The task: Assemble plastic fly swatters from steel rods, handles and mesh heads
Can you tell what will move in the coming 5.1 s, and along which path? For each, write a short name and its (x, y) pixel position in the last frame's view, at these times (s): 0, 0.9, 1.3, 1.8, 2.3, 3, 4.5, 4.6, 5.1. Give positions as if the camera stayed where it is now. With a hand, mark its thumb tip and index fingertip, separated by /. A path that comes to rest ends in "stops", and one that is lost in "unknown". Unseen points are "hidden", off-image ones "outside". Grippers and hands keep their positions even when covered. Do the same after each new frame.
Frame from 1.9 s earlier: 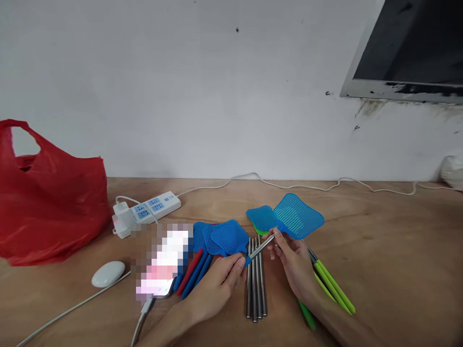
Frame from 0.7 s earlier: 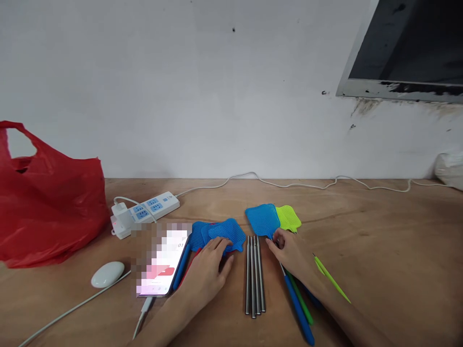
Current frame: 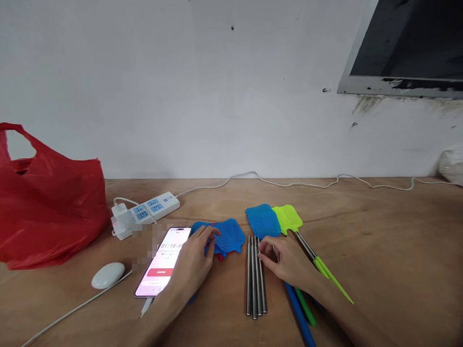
telescopic steel rod: (262, 275) (273, 280) (276, 273) (276, 267) (276, 269) (271, 231) (268, 243) (267, 242) (271, 236)
blue plastic handle: hidden (201, 279) (204, 277) (212, 282) (216, 282) (224, 266) (229, 269) (230, 269) (245, 269)
left hand: (212, 239)/(219, 236) (214, 248)/(204, 263) (214, 252)/(204, 266) (220, 266)/(212, 274) (224, 265)/(215, 275) (237, 263)/(234, 267) (242, 265)/(237, 267) (242, 265)/(236, 269) (244, 266)/(237, 273)
right hand: (262, 255)/(261, 256) (266, 258)/(264, 258) (269, 261)/(269, 254) (269, 258)/(267, 251) (267, 258)/(264, 255) (278, 221)/(274, 225) (263, 241)/(261, 246) (265, 238)/(264, 243) (271, 228)/(265, 238)

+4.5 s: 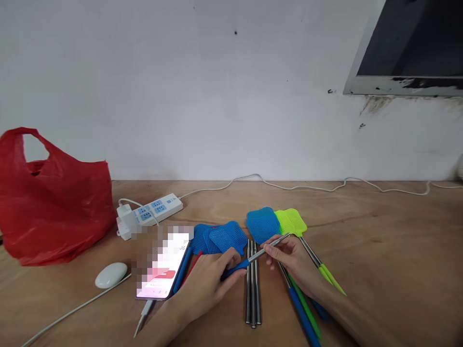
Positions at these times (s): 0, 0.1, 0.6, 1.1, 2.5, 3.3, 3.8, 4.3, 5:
telescopic steel rod: (268, 248) (267, 247) (272, 241) (278, 243) (275, 246) (267, 257) (267, 258) (267, 259) (271, 268)
blue plastic handle: (229, 274) (229, 273) (244, 274) (305, 299) (310, 300) (321, 304) (321, 303) (320, 303) (321, 308)
blue mesh swatter head: (229, 238) (229, 238) (229, 238) (229, 238) (230, 245) (228, 235) (227, 233) (226, 228) (231, 235)
left hand: (243, 269)/(238, 272) (243, 270)/(237, 274) (244, 270)/(237, 278) (234, 261)/(235, 242) (233, 261)/(226, 231) (232, 243)/(220, 225) (232, 244)/(217, 224) (230, 247)/(217, 224) (229, 246)/(219, 237)
right hand: (264, 246)/(262, 251) (266, 243)/(265, 248) (272, 233)/(267, 242) (272, 228)/(270, 246) (267, 234)/(267, 253) (260, 249)/(261, 273) (259, 251)/(260, 274) (257, 256)/(257, 275) (256, 261)/(252, 275)

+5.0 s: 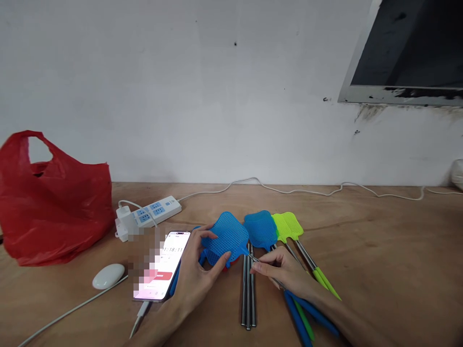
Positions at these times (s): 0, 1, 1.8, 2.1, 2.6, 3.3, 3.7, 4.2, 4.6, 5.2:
telescopic steel rod: (266, 271) (264, 248) (250, 257) (247, 261) (257, 251) (260, 247) (250, 255) (254, 252) (255, 255) (258, 260)
blue plastic handle: (314, 311) (244, 285) (220, 278) (222, 279) (221, 277) (221, 276) (221, 278) (223, 272) (224, 276) (231, 285)
blue mesh swatter head: (227, 237) (282, 216) (290, 229) (284, 232) (303, 214) (307, 219) (289, 231) (293, 233) (296, 235) (293, 226)
left hand: (225, 249)/(216, 239) (235, 251)/(227, 272) (244, 267)/(228, 284) (249, 270)/(235, 289) (244, 268)/(231, 287) (241, 267)/(232, 283) (241, 269)/(231, 285) (238, 268)/(233, 279) (238, 271)/(235, 281) (245, 274)/(234, 293)
right hand: (252, 264)/(248, 278) (270, 232)/(266, 236) (265, 244)/(264, 246) (260, 249)/(258, 252) (280, 228)/(282, 234) (282, 227)/(281, 235) (266, 240)/(260, 246) (271, 236)/(271, 252) (272, 240)/(272, 254) (268, 240)/(262, 250)

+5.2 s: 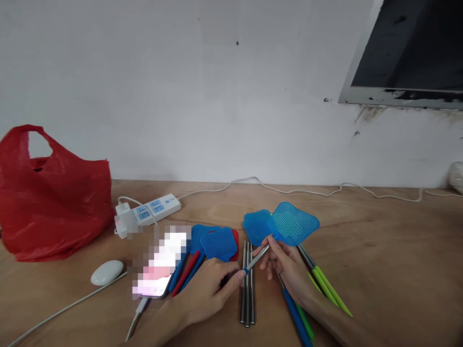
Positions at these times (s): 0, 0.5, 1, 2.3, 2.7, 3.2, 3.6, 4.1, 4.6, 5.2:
telescopic steel rod: (258, 257) (280, 256) (281, 259) hidden hidden hidden hidden hidden hidden hidden
blue plastic handle: (231, 281) (305, 296) (309, 303) stops
blue mesh swatter head: (293, 224) (266, 219) (266, 223) stops
blue mesh swatter head: (218, 243) (218, 243) (218, 243) (219, 243) (213, 240) (216, 240) (213, 238) (212, 236) (216, 234) (217, 234)
red mesh swatter head: (235, 241) (235, 241) (235, 241) (235, 241) (235, 241) (232, 248) (232, 249) (232, 250) (234, 249) (244, 258)
left hand: (245, 271)/(233, 290) (240, 269)/(229, 286) (238, 269)/(229, 285) (226, 261)/(231, 249) (227, 261)/(229, 242) (231, 272)/(236, 254) (232, 267)/(231, 254) (232, 270)/(232, 250) (236, 261)/(236, 255) (228, 255)/(237, 257)
right hand: (269, 237)/(262, 248) (272, 232)/(282, 247) (268, 243)/(278, 252) (264, 252)/(266, 258) (264, 250)/(266, 259) (264, 250)/(266, 259) (263, 250)/(267, 259) (263, 251)/(267, 259) (263, 251)/(266, 259) (255, 261)/(252, 265)

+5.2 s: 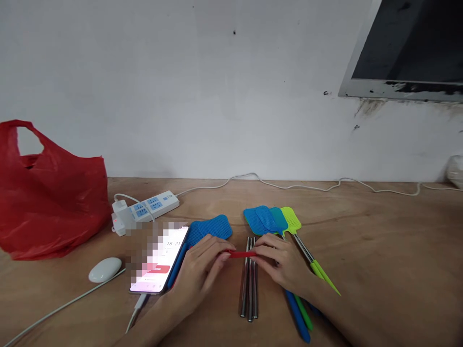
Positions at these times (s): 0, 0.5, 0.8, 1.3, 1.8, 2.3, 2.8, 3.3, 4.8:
red mesh swatter head: (242, 254) (257, 228) (269, 230) (278, 242) stops
red plastic handle: hidden hidden hidden hidden hidden hidden (197, 246) (219, 270) (217, 273)
telescopic steel rod: (255, 279) (255, 279) (255, 279) (255, 279) (255, 279) (255, 279) (256, 278) (254, 283) (262, 288)
blue plastic handle: hidden hidden hidden hidden (185, 285) (185, 285) (185, 285) (222, 297) (183, 275)
left hand: (226, 251)/(236, 253) (207, 240)/(209, 242) (207, 243)/(205, 245) (195, 242)/(200, 242) (195, 249)/(197, 246) (191, 251)/(195, 246) (200, 247)/(204, 240) (239, 262)/(235, 264) (237, 265)/(235, 269)
right hand: (254, 257)/(250, 261) (269, 227)/(267, 234) (282, 218)/(275, 219) (288, 227)/(281, 226) (264, 240)/(261, 246) (260, 251)/(259, 255) (256, 263)/(256, 265) (255, 265)/(259, 268) (258, 271)/(256, 264)

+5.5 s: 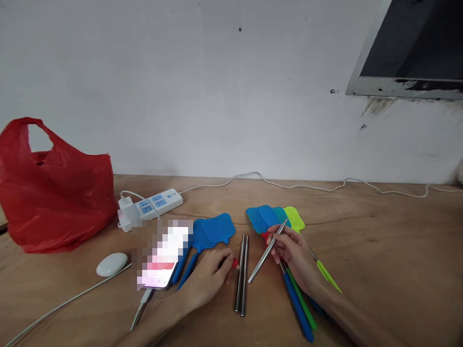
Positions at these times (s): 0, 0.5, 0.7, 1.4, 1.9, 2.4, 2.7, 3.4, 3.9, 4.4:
red mesh swatter head: (279, 242) (279, 242) (279, 242) (279, 242) (279, 242) (279, 242) (284, 244) (278, 245) (281, 253) (281, 256)
red plastic handle: (222, 272) (221, 270) (221, 266) (220, 269) (221, 265) (222, 260) (221, 261) (215, 267) (210, 259) (210, 260)
telescopic steel rod: (268, 251) (265, 241) (265, 240) (257, 252) (254, 243) (252, 248) (250, 245) (246, 257) (240, 251) (240, 252)
left hand: (236, 252)/(235, 272) (237, 251)/(230, 272) (235, 248)/(231, 268) (237, 253)/(231, 271) (241, 254)/(236, 270) (239, 255)/(235, 267) (235, 254)/(231, 265) (230, 262)/(228, 268) (224, 259)/(225, 261) (224, 258)/(226, 259)
right hand: (271, 232)/(269, 232) (276, 227)/(272, 233) (277, 227)/(275, 230) (255, 251)/(253, 251) (269, 231)/(265, 236) (262, 240)/(259, 247) (271, 238)/(271, 221) (274, 260)/(267, 230) (274, 272)/(266, 235) (276, 272)/(266, 243)

